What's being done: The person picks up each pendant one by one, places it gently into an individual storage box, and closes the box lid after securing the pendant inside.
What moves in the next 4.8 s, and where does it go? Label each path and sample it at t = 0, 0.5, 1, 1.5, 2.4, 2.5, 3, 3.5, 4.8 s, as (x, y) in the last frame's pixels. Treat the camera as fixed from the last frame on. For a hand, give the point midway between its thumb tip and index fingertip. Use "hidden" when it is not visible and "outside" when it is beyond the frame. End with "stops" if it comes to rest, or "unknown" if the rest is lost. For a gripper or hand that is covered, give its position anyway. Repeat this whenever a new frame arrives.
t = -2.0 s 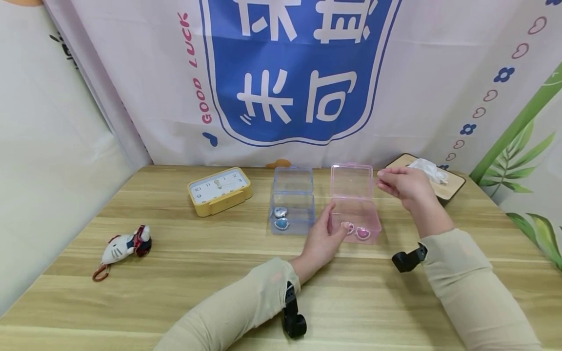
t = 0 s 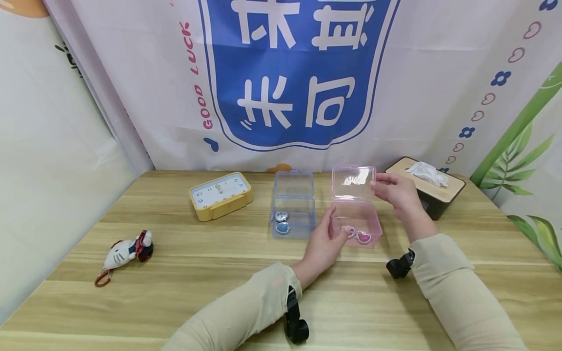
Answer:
pink translucent box with hinged lid: (356, 209) (356, 209) (356, 212) (356, 218) stops
right hand: (364, 178) (364, 184) (367, 192) (367, 199) (367, 205) (366, 206) (364, 215) (364, 223) (368, 207)

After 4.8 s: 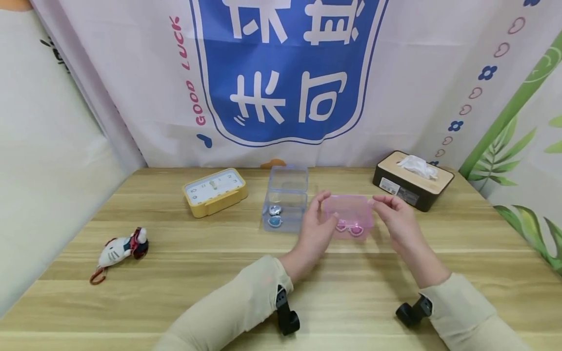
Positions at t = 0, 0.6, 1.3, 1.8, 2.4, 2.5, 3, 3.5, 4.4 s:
left hand: (325, 203) (273, 185) (257, 194) (261, 202) stops
right hand: (361, 200) (330, 172) (303, 173) (298, 178) (293, 179) (293, 178) (294, 178) (293, 178) (294, 192)

